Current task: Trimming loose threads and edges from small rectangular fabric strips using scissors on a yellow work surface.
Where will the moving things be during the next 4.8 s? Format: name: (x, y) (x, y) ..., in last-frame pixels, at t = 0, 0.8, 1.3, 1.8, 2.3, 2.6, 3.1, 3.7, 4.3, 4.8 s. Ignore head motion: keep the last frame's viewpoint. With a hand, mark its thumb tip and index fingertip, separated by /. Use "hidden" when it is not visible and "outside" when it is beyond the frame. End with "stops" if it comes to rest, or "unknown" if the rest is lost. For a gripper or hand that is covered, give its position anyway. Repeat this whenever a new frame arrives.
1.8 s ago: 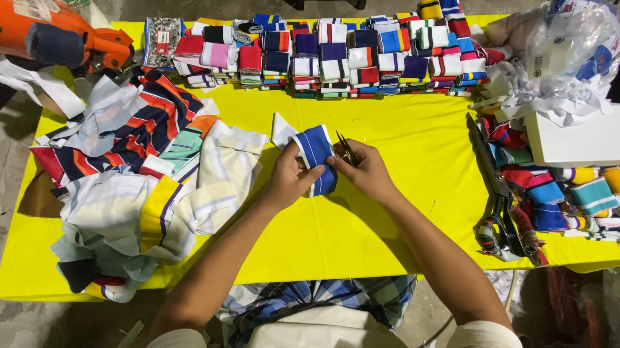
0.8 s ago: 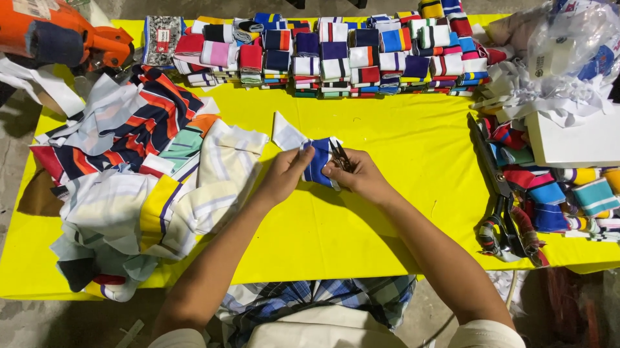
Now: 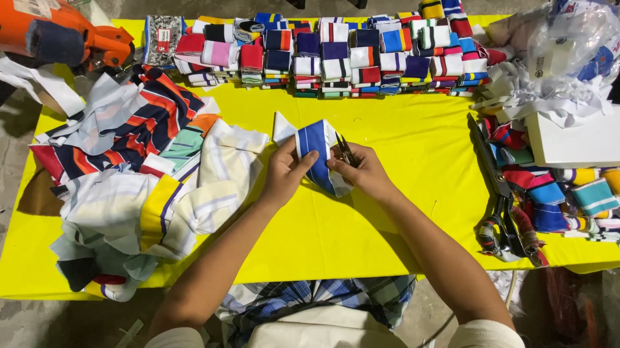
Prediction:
blue fabric strip with white stripes: (315, 152) (322, 160) (314, 159) (304, 150) (294, 147) (312, 157) (315, 138) (316, 153) (315, 154) (310, 153)
small black thread snips: (345, 152) (353, 145) (344, 152) (344, 153) (358, 142) (352, 152) (359, 153) (348, 152) (344, 154) (341, 157)
left hand: (315, 154)/(317, 138) (323, 161)/(328, 155) (317, 154)/(319, 156) (303, 149)/(303, 142) (283, 136)/(281, 129) (324, 164)/(323, 156) (295, 141)/(285, 109) (319, 156)/(327, 161) (318, 154)/(330, 152) (313, 153)/(324, 150)
right hand: (329, 163)/(328, 164) (338, 158)/(335, 158) (326, 161)/(324, 158) (326, 164)/(323, 161) (339, 147)/(338, 143) (326, 157)/(327, 145) (344, 167)/(348, 166) (329, 163)/(332, 163) (326, 163)/(326, 158) (320, 169)/(319, 158)

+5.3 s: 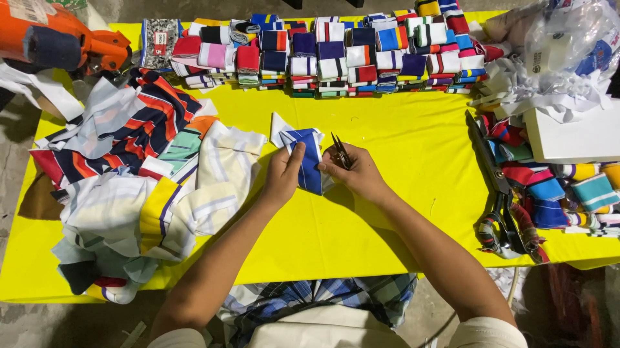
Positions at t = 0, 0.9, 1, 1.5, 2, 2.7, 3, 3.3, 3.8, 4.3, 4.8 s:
blue fabric strip with white stripes: (306, 156) (294, 149) (295, 149) (295, 151) (297, 146) (302, 150) (302, 149) (302, 149) stops
small black thread snips: (341, 153) (325, 163) (325, 165) (320, 165) (319, 162) (325, 163) (325, 163) (324, 162) (328, 165) stops
left hand: (296, 148)/(306, 166) (293, 140)/(289, 124) (295, 143)/(297, 128) (300, 146)/(302, 130) (304, 150)/(305, 128) (317, 159)/(311, 139) (316, 158)/(312, 140) (313, 158)/(309, 139) (317, 160)/(312, 142) stops
right hand: (320, 166)/(323, 163) (323, 157)/(316, 160) (322, 159)/(315, 163) (320, 161)/(314, 167) (322, 160)/(314, 167) (326, 157)/(317, 164) stops

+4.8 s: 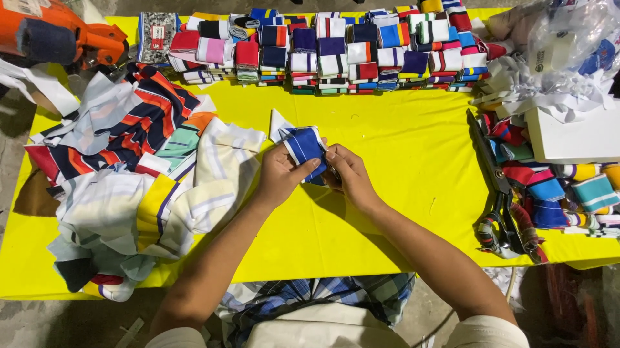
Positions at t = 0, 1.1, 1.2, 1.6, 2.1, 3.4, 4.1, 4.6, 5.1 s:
blue fabric strip with white stripes: (306, 150) (308, 151) (308, 151) (309, 152) (310, 153) (311, 154) (311, 167) (333, 162) (314, 170)
small black thread snips: (329, 164) (331, 166) (331, 166) (333, 165) (333, 167) (353, 144) (350, 167) (373, 136) (343, 156)
left hand: (320, 160)/(315, 142) (324, 164)/(319, 145) (324, 164)/(319, 145) (326, 165)/(321, 146) (327, 166)/(324, 147) (321, 179)/(317, 149) (282, 124)/(285, 147) (330, 165)/(322, 190) (325, 180)/(322, 179)
right hand: (327, 153)/(322, 163) (327, 152)/(323, 166) (327, 152)/(323, 166) (328, 151)/(324, 165) (328, 149)/(325, 164) (331, 144)/(333, 135) (329, 185)/(334, 181) (351, 136)/(359, 148) (323, 163)/(333, 172)

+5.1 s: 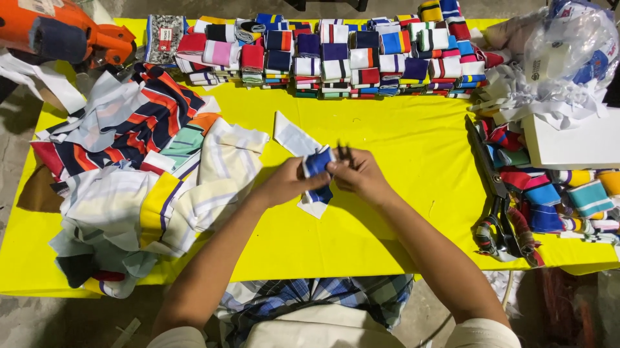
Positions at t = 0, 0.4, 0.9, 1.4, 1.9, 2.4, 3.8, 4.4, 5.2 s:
blue fabric strip with white stripes: (317, 171) (306, 164) (302, 158) (295, 151) stops
small black thread snips: (345, 158) (336, 159) (344, 143) (323, 161) (324, 162) (326, 159) (325, 162) stops
left hand: (328, 180)/(324, 180) (295, 138)/(301, 163) (297, 145)/(293, 131) (304, 147)/(290, 122) (311, 161)/(304, 129) (308, 162)/(298, 134) (302, 163)/(291, 144) stops
right hand: (325, 164)/(335, 173) (322, 167)/(320, 168) (338, 146)/(334, 136) (327, 154)/(321, 174) (328, 157)/(318, 173) (330, 153)/(321, 169) (328, 154)/(321, 171) (322, 158)/(316, 177) (321, 158)/(315, 177)

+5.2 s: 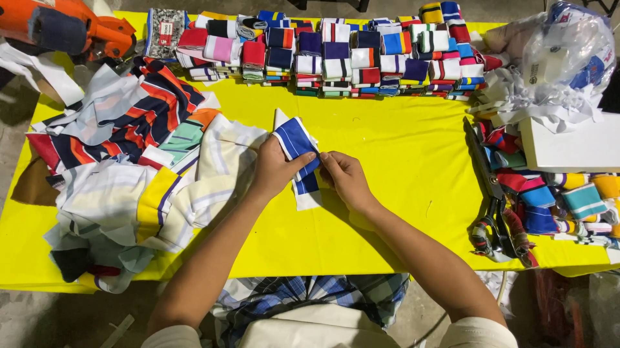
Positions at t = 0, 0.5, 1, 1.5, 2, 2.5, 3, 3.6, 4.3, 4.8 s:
blue fabric strip with white stripes: (299, 151) (300, 151) (301, 151) (303, 152) (303, 152) (306, 154) (308, 155) (306, 153) (309, 156) (311, 158)
small black thread snips: (322, 160) (323, 161) (322, 161) (327, 164) (326, 164) (327, 163) (330, 165) stops
left hand: (306, 159)/(291, 143) (307, 159)/(292, 145) (307, 160)/(292, 145) (312, 163)/(298, 147) (314, 162)/(300, 145) (324, 162)/(315, 143) (324, 169)/(312, 147) (320, 160)/(313, 141) (323, 165)/(317, 147) (324, 168)/(317, 152)
right hand: (322, 155)/(316, 174) (322, 154)/(317, 174) (323, 154)/(319, 174) (324, 152)/(321, 174) (324, 152)/(322, 173) (326, 154)/(320, 173) (327, 154)/(324, 172) (327, 153)/(328, 174) stops

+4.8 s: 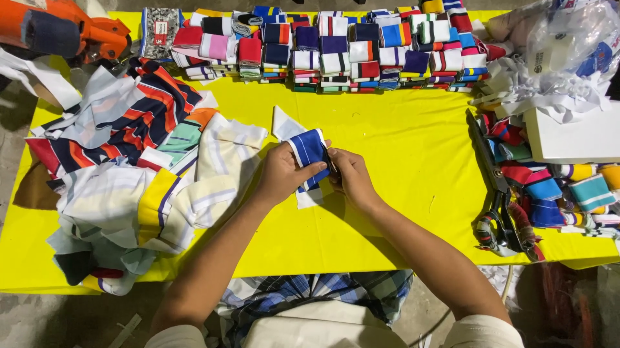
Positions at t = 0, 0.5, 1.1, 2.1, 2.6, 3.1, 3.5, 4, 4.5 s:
blue fabric strip with white stripes: (310, 156) (311, 157) (312, 158) (308, 155) (312, 167) (326, 169) (314, 168) (306, 159) (303, 157)
small black thread snips: (332, 164) (332, 163) (335, 164) (340, 158) (334, 153) (358, 145) (338, 151) (355, 135) (382, 124)
left hand: (323, 165)/(316, 149) (323, 167)/(317, 150) (323, 170)/(318, 153) (320, 170)/(315, 145) (330, 183)/(328, 132) (298, 126)/(311, 151) (318, 148)/(299, 179) (295, 129)/(307, 142) (297, 132)/(302, 132)
right hand: (329, 149)/(329, 170) (330, 148)/(328, 170) (332, 148)/(329, 170) (341, 147)/(332, 164) (317, 161)/(318, 166) (338, 159)/(341, 162) (324, 158)/(327, 162) (339, 142)/(340, 142) (367, 127)/(368, 124)

